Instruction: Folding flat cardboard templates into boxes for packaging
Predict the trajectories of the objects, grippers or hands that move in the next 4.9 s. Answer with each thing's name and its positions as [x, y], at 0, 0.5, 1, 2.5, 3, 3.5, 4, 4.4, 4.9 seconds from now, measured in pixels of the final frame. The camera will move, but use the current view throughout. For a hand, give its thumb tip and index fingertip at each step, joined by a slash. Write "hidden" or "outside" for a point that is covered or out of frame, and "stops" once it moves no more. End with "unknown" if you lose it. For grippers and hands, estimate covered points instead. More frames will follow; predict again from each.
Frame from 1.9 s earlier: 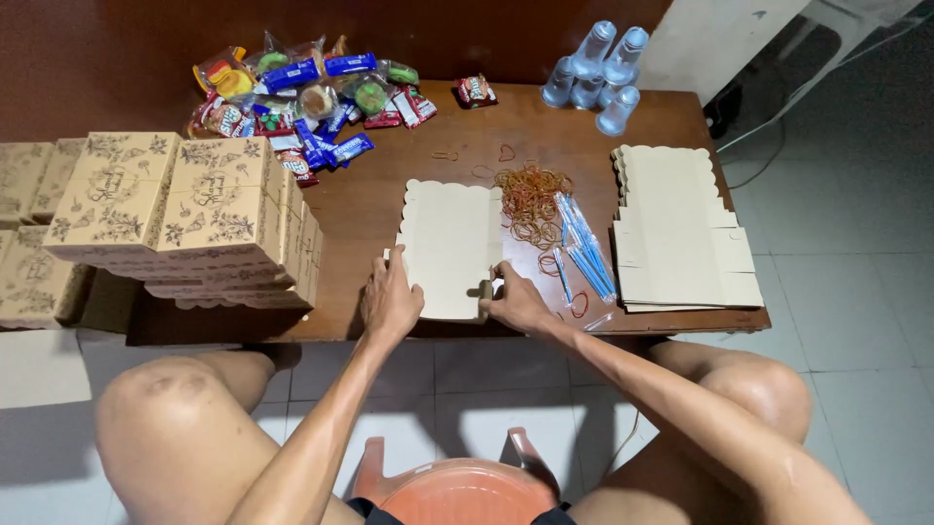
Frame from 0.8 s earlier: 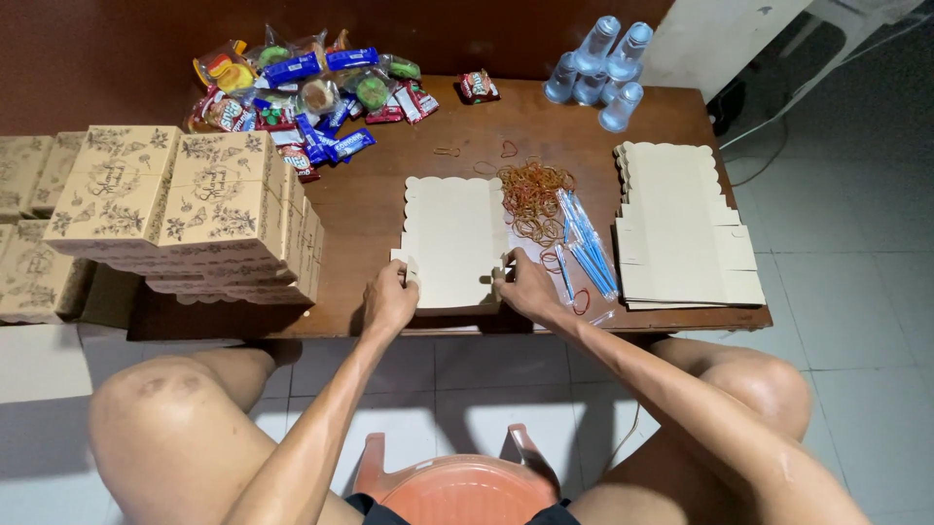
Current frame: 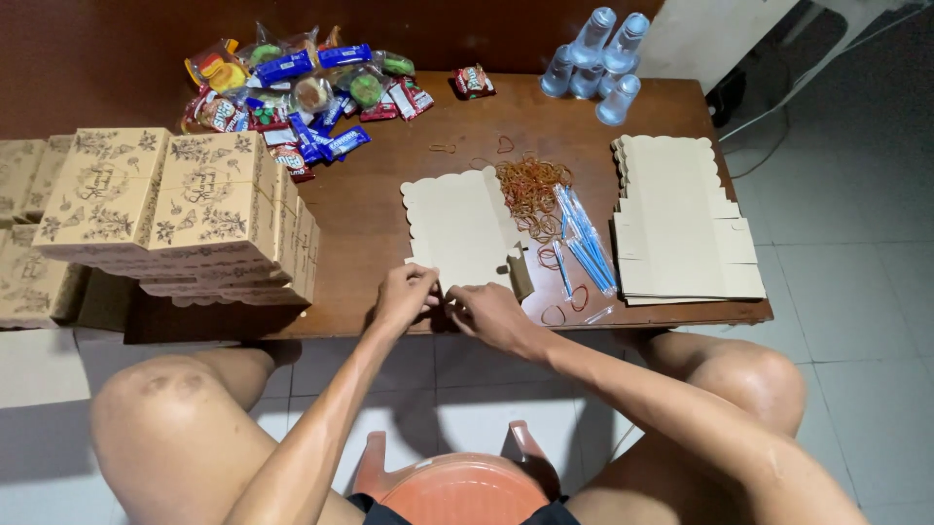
scalloped cardboard box template: [461, 236] [465, 229] [464, 229] [460, 230] [453, 226] [433, 243] [418, 253] stops
left hand: [437, 277]/[437, 277] [453, 298]/[450, 292] [450, 294]/[452, 295] [421, 286]/[418, 294] [415, 275]/[400, 245] [477, 300]/[471, 305] [469, 311]/[465, 298] [464, 307]/[464, 300] [462, 304]/[463, 298]
right hand: [454, 313]/[453, 304] [458, 295]/[458, 295] [454, 295]/[461, 298] [464, 269]/[474, 281] [505, 271]/[508, 272] [476, 283]/[482, 287] [468, 297]/[473, 304] [468, 295]/[472, 301] [470, 306]/[470, 298]

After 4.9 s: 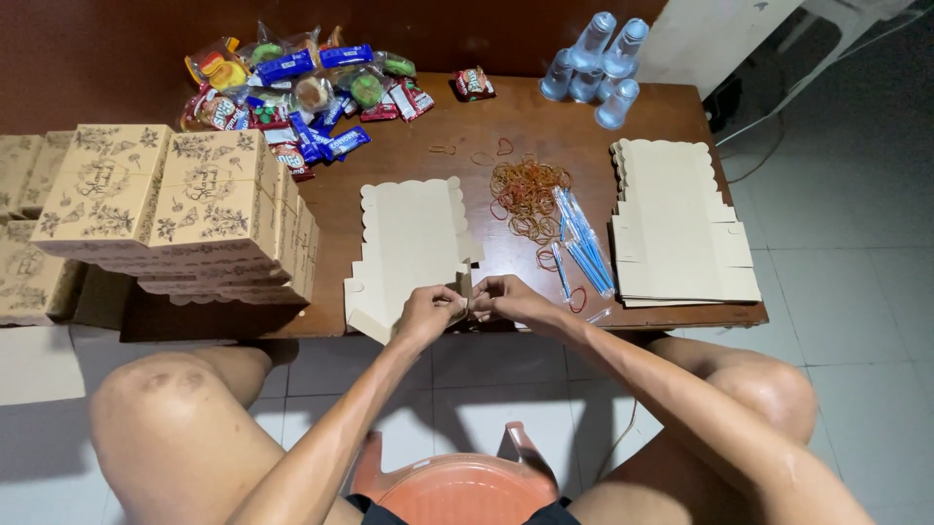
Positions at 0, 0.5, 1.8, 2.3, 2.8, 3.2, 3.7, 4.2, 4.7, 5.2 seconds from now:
scalloped cardboard box template: [413, 255] [412, 254] [439, 237] [448, 241] [452, 241] [450, 247] [447, 245] [450, 224] stops
left hand: [461, 306]/[462, 299] [463, 301]/[463, 295] [466, 328]/[474, 306] [477, 351]/[476, 317] [446, 347]/[438, 295] [425, 340]/[431, 304] [419, 334]/[423, 297] [405, 291]/[407, 254] [468, 327]/[452, 278] [454, 338]/[451, 283]
right hand: [469, 307]/[468, 300] [466, 303]/[467, 299] [507, 285]/[510, 276] [473, 301]/[468, 271] [481, 335]/[481, 271] [481, 341]/[479, 278] [489, 343]/[480, 283] [491, 279]/[498, 275] [482, 272]/[478, 249] [424, 349]/[438, 273]

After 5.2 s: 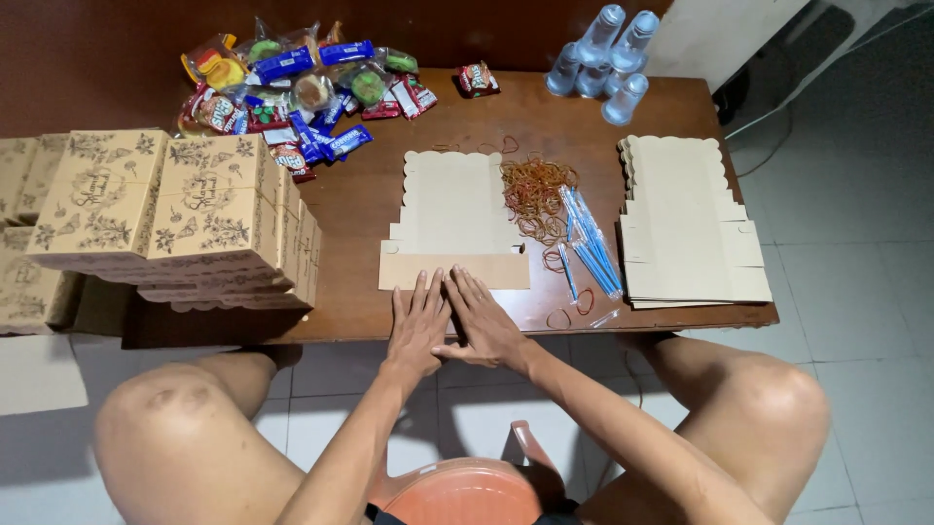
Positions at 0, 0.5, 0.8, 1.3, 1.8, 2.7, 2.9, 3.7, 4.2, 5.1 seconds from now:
scalloped cardboard box template: [454, 226] [454, 228] [453, 230] [455, 230] [456, 229] [458, 229] [457, 227] [457, 242] stops
left hand: [459, 344]/[456, 287] [458, 343]/[425, 284] [518, 337]/[495, 293] [447, 319]/[432, 288] [508, 320]/[489, 291] [437, 292]/[411, 264] [445, 280]/[436, 244] [444, 320]/[435, 309] [451, 326]/[439, 305] [448, 345]/[441, 280]
right hand: [429, 356]/[443, 278] [493, 350]/[507, 286] [494, 356]/[505, 288] [496, 346]/[509, 286] [493, 353]/[508, 286] [475, 299]/[486, 257] [480, 286]/[484, 244] [477, 334]/[479, 308] [464, 315]/[475, 279] [469, 274]/[466, 249]

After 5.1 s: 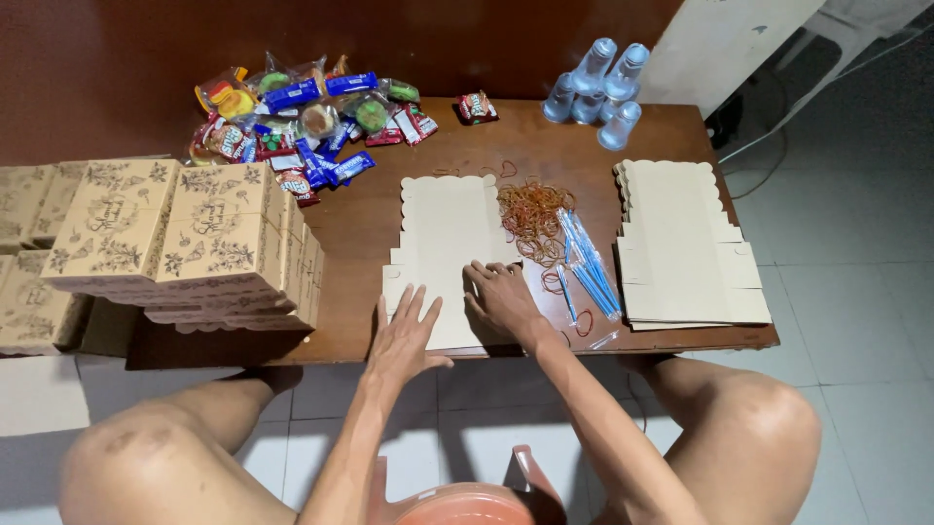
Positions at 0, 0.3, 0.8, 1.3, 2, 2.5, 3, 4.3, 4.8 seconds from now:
scalloped cardboard box template: [452, 264] [453, 260] [455, 262] [451, 257] [448, 258] [448, 258] [446, 257] [452, 233] [450, 232]
left hand: [447, 365]/[440, 300] [436, 340]/[438, 285] [444, 330]/[467, 308] [427, 357]/[445, 340] [399, 340]/[433, 286] [427, 339]/[436, 300] [431, 319]/[431, 326] [437, 245]/[457, 206] [450, 300]/[441, 255]
right hand: [468, 295]/[465, 270] [463, 297]/[460, 263] [484, 320]/[468, 271] [467, 322]/[464, 272] [479, 352]/[456, 273] [476, 353]/[455, 276] [457, 294]/[468, 289] [507, 241]/[508, 242] [485, 228]/[523, 203]

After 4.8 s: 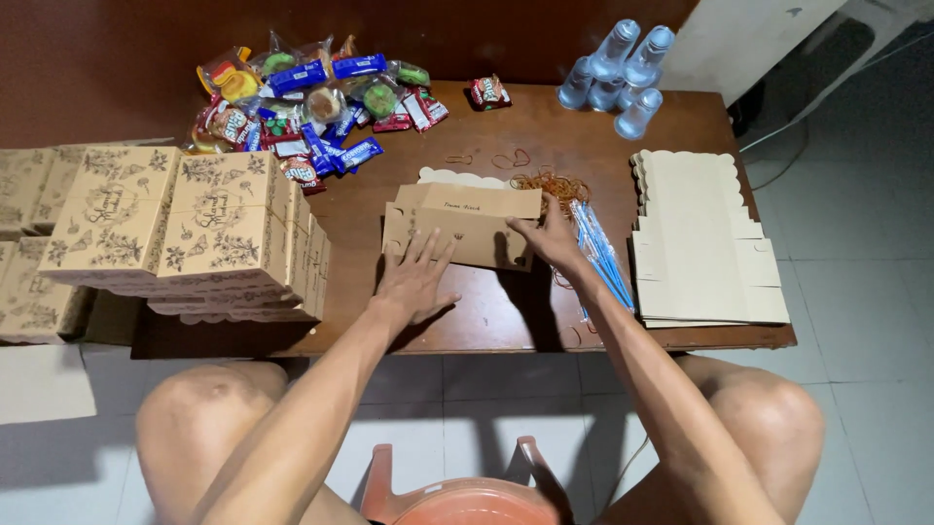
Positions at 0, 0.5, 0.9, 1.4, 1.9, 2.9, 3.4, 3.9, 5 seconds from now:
scalloped cardboard box template: [463, 223] [458, 227] [456, 227] [457, 227] [452, 226] [461, 243] [460, 255] [465, 250] [457, 283]
left hand: [462, 293]/[453, 246] [446, 316]/[451, 271] [451, 328]/[440, 267] [439, 325]/[415, 270] [475, 320]/[476, 271] [426, 327]/[405, 291] [469, 348]/[459, 296] [474, 337]/[463, 290] [426, 329]/[450, 266]
right hand: [500, 219]/[538, 193] [432, 317]/[447, 261] [456, 328]/[475, 264] [473, 332]/[502, 265] [468, 314]/[478, 260] [480, 329]/[485, 284] [500, 249]/[503, 205] [514, 222]/[517, 223] [528, 365]/[521, 341]

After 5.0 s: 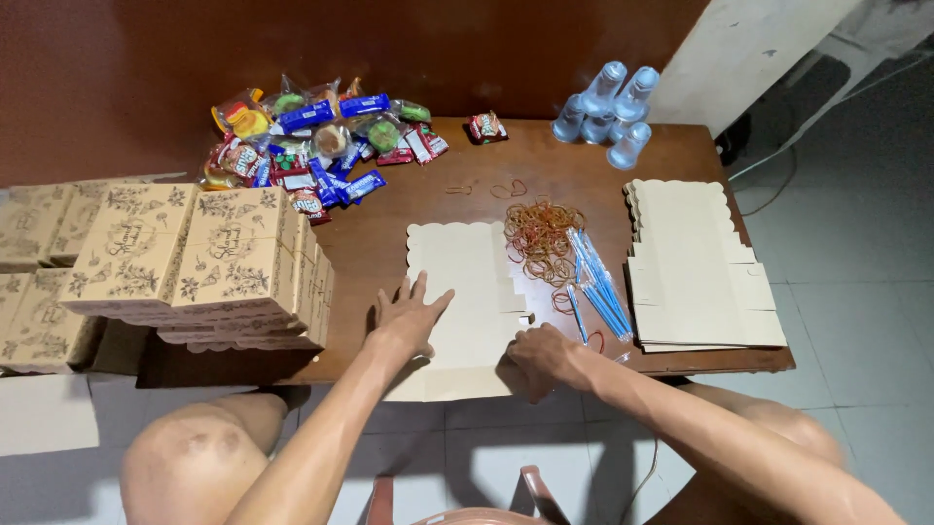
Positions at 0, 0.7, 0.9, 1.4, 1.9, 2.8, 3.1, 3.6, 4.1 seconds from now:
left hand: [429, 356]/[452, 294] [447, 339]/[460, 290] [446, 339]/[460, 291] [444, 333]/[461, 307] [462, 348]/[463, 302] [466, 346]/[458, 328] [491, 338]/[478, 338] [478, 351]/[455, 294] [479, 347]/[454, 294]
right hand: [529, 392]/[522, 367] [505, 268]/[508, 242] [499, 261]/[512, 229] [496, 267]/[498, 251] [501, 280]/[493, 268] [509, 320]/[482, 277] [503, 311]/[477, 284] [466, 367]/[467, 300] [446, 372]/[457, 300]

